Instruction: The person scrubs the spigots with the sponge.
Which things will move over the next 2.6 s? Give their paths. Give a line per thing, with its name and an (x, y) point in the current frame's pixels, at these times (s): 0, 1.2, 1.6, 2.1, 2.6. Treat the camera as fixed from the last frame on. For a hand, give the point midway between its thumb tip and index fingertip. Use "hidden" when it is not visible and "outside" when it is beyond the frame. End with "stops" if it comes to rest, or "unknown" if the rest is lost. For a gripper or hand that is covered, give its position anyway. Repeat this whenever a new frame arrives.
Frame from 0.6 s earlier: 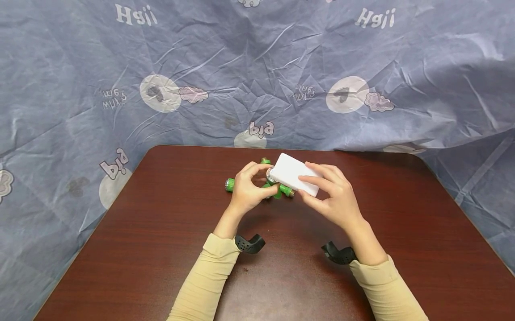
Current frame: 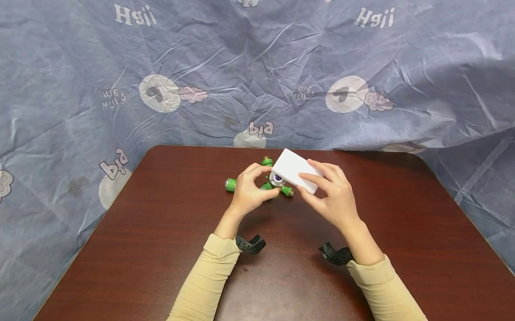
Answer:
white rectangular sponge: (296, 171) (318, 162) (323, 163) (323, 169) (322, 177)
green spigot with chrome cap: (273, 175) (247, 168) (224, 161) (212, 165) (213, 173)
left hand: (283, 180) (242, 170) (221, 168) (212, 173) (214, 179)
right hand: (305, 183) (328, 170) (332, 170) (331, 175) (330, 181)

